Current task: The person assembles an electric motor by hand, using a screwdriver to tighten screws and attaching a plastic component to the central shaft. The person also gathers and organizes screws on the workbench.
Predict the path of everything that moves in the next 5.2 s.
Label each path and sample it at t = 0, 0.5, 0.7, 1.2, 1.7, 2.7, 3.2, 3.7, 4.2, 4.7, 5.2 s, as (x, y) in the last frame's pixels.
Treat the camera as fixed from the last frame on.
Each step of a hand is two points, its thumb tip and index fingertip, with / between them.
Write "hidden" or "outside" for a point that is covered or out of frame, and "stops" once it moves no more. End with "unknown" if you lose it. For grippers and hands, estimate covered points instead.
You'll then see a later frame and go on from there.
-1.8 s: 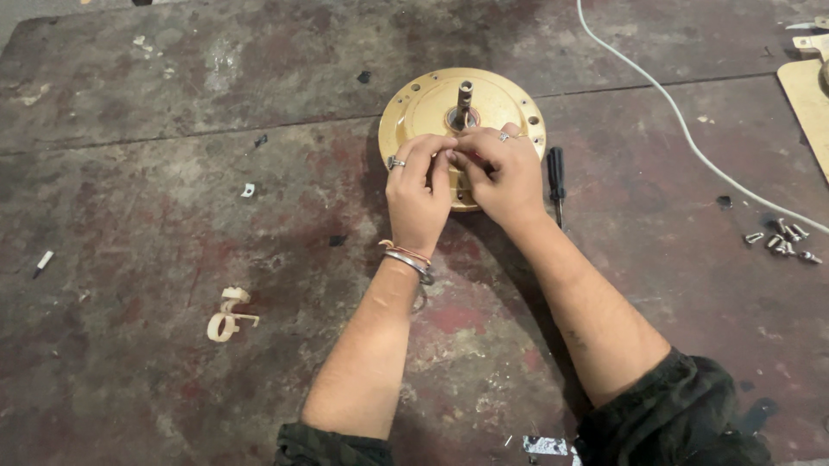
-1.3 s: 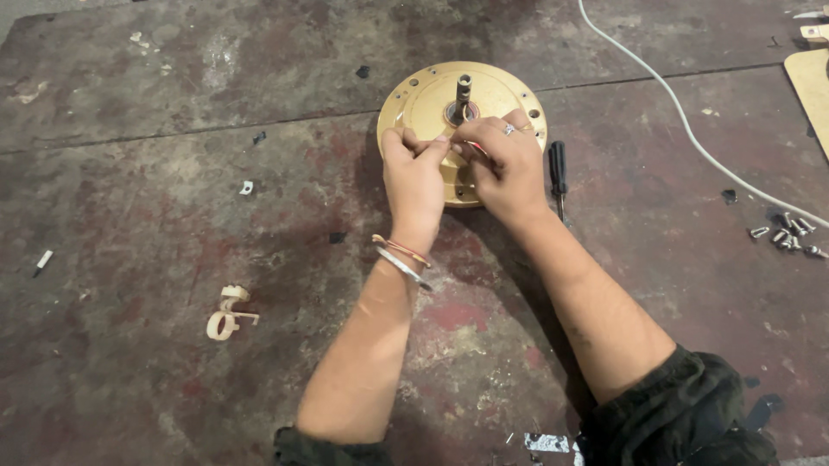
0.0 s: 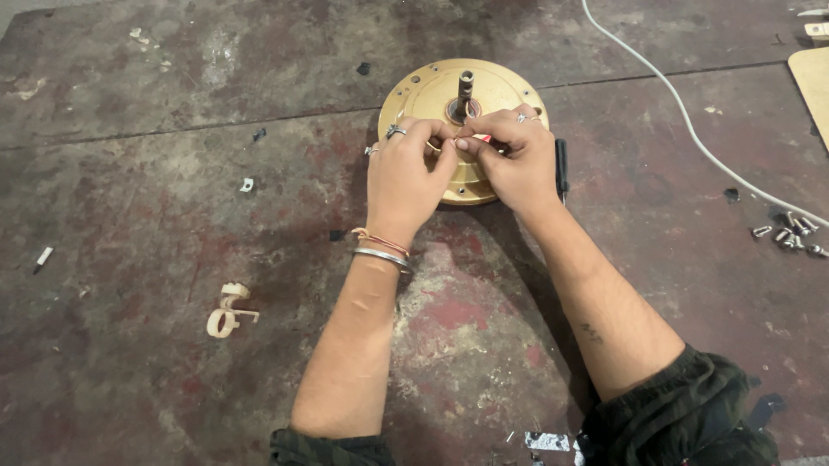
left hand: (452, 144)/(443, 142) (447, 144)/(436, 143) (439, 141)/(440, 152) (437, 125)/(431, 124) (454, 135)/(446, 133) (423, 124)/(431, 135) (429, 124)/(437, 136) (447, 130)/(447, 129) (449, 140)/(451, 133) (452, 125)/(447, 117) (462, 132)/(454, 122)
right hand: (462, 142)/(466, 132) (463, 144)/(458, 136) (472, 146)/(457, 137) (479, 136)/(472, 124) (465, 138)/(466, 126) (483, 134)/(489, 120) (475, 122)/(487, 123) (455, 151)/(468, 150) (490, 124)/(494, 111) (470, 136)/(465, 123) (477, 134)/(469, 119)

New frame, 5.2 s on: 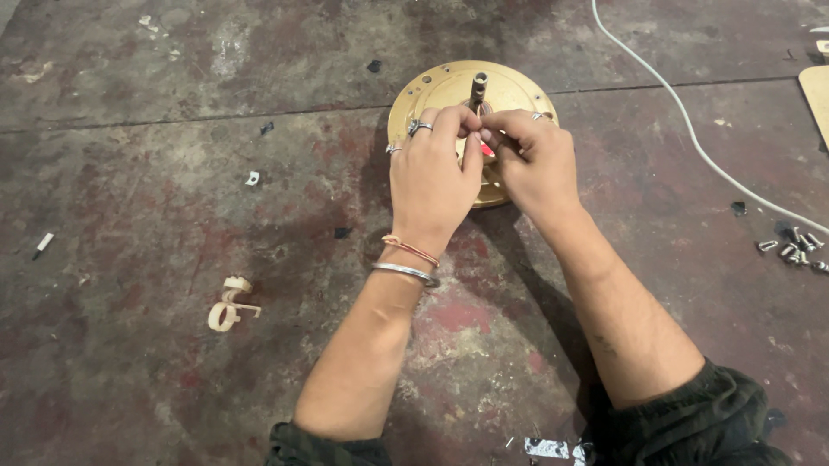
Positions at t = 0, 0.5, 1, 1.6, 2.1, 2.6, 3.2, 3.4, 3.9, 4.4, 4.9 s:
beige plastic ring bracket with terminal block: (231, 304) (231, 304) (231, 304) (231, 304) (231, 304) (231, 304) (231, 304) (231, 304) (231, 304) (231, 304) (348, 219)
left hand: (476, 133)/(469, 124) (471, 145)/(461, 148) (479, 149)/(479, 154) (475, 134)/(473, 122) (474, 138)/(484, 121) (474, 128)/(476, 121) (457, 116)/(458, 103) (468, 126)/(470, 104) (486, 143)/(478, 141) (360, 251)/(329, 224) (363, 217)/(354, 206)
right hand: (490, 137)/(483, 121) (485, 152)/(480, 141) (495, 137)/(494, 144) (503, 139)/(486, 126) (489, 131)/(499, 110) (491, 132)/(504, 116) (513, 113)/(533, 85) (504, 124)/(510, 113) (496, 137)/(498, 130) (495, 137)/(497, 131) (572, 169)/(594, 149)

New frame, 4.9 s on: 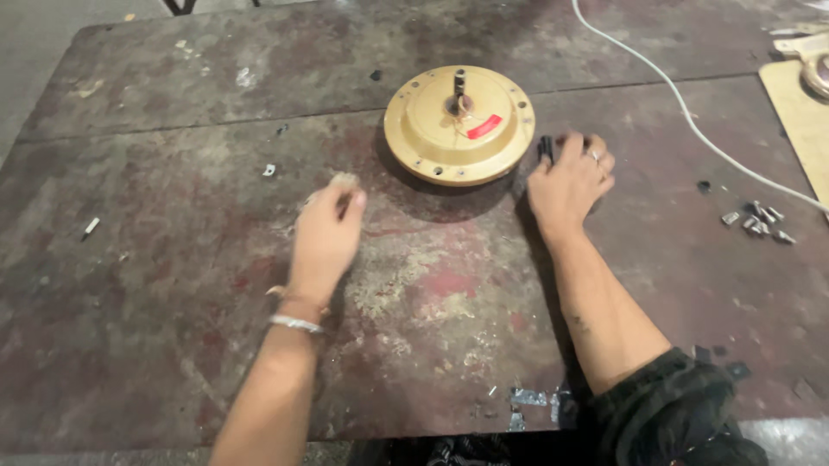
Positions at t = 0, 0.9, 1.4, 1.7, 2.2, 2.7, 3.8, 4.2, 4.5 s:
beige plastic ring bracket with terminal block: (343, 185) (431, 112) (436, 96) stops
small white square clip: (269, 170) (269, 170) (324, 131) (364, 103) (456, 69) (457, 78) (455, 81) (455, 80) (438, 54)
left hand: (359, 196)/(352, 188) (429, 125)/(397, 107) (275, 183)/(273, 172) (370, 121)/(361, 104) (450, 77)/(444, 67) (451, 89)/(448, 79) (454, 94)/(444, 66) (454, 91)/(451, 74) (434, 70)/(424, 47)
right hand: (544, 160)/(562, 141) (535, 167)/(561, 160) (532, 168)/(557, 160) (532, 166)/(556, 158) (527, 163)/(553, 153) stops

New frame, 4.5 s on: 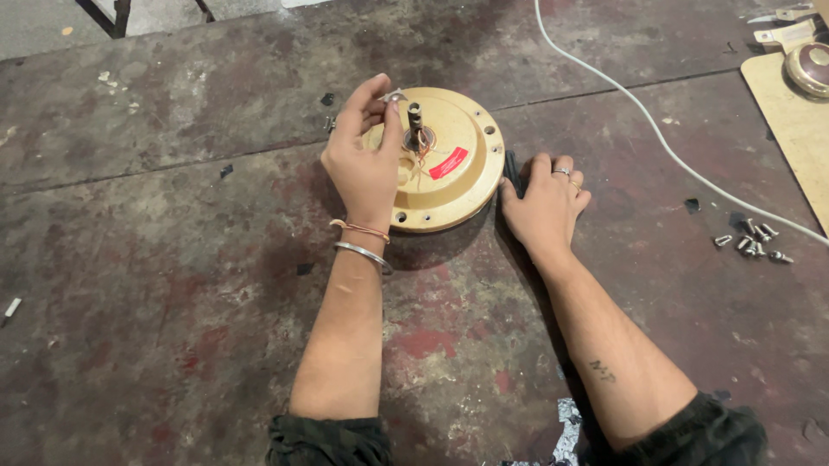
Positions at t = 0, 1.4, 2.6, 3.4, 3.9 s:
small white square clip: (392, 96) (410, 110) (399, 96) (215, 192) (116, 244)
left hand: (394, 103)/(379, 78) (425, 127)/(403, 78) (396, 98)/(388, 92) (227, 172)/(245, 135) (263, 105)/(261, 85)

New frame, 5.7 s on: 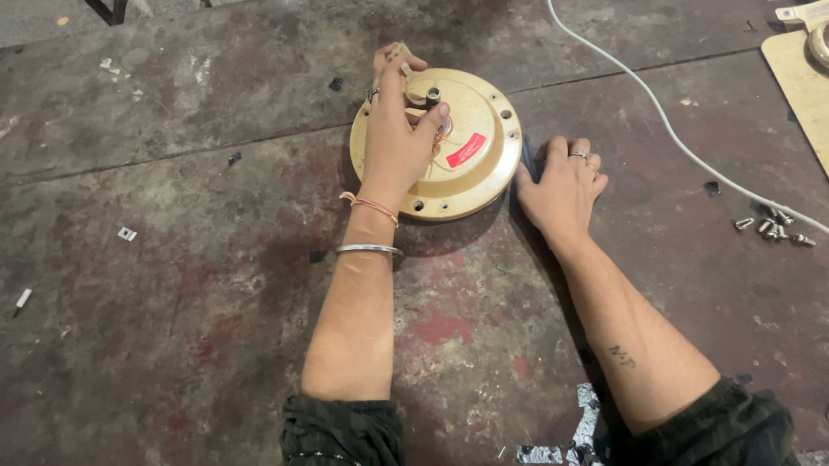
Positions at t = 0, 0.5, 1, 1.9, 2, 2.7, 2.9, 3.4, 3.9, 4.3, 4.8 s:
beige plastic ring bracket with terminal block: (405, 71) (412, 80) (421, 61) (452, 87) (452, 81) (446, 108) (452, 103) (451, 107) (454, 108) (456, 104) (451, 112)
bunch of thin colored motor wires: (439, 145) (439, 145) (439, 145) (439, 145) (439, 145) (420, 134) (415, 121) (409, 117) stops
left hand: (443, 108)/(418, 61) (450, 112)/(427, 64) (429, 97)/(429, 44) (437, 93)/(440, 73) (424, 84)/(440, 73) (427, 114)/(421, 67) (451, 126)/(424, 64) (413, 121)/(416, 105) (422, 126)/(415, 112) (416, 116)/(412, 105) (417, 116)/(417, 105)
right hand: (517, 170)/(545, 155) (523, 171)/(545, 159) (490, 67)/(487, 62) (462, 88)/(467, 93) (472, 86)/(468, 92) (450, 121)/(461, 101) (454, 119)/(456, 73) (464, 115)/(457, 90) (472, 115)/(463, 96) (475, 104)/(465, 91) (476, 115)/(457, 93)

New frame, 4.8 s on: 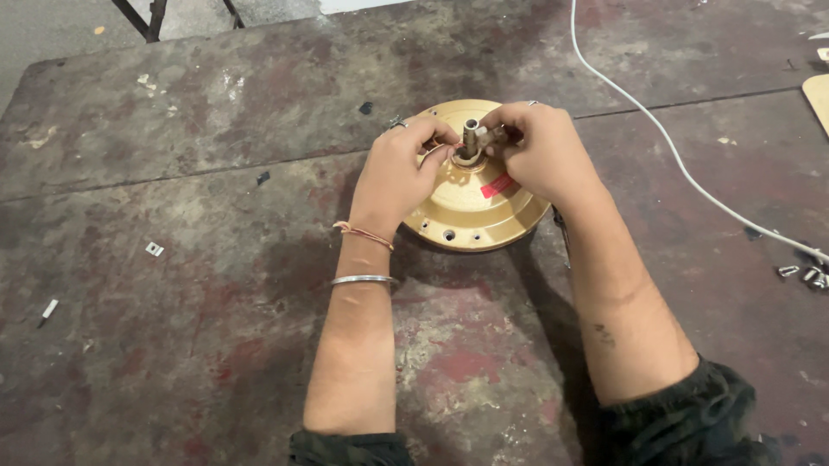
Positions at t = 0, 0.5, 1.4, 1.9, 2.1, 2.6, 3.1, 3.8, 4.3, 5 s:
left hand: (448, 149)/(448, 138) (451, 146)/(448, 126) (444, 145)/(440, 129) (467, 165)/(457, 112) (472, 165)/(454, 100) (477, 159)/(460, 101) (471, 158)/(460, 102) (465, 158)/(457, 94) (482, 177)/(461, 109) (484, 168)/(455, 152)
right hand: (505, 149)/(487, 127) (475, 175)/(475, 140) (458, 165)/(468, 137) (465, 161)/(476, 140) (466, 168)/(468, 120) (479, 158)/(472, 79) (475, 157)/(478, 102) (475, 167)/(469, 111) (499, 157)/(499, 131) (493, 148)/(490, 120)

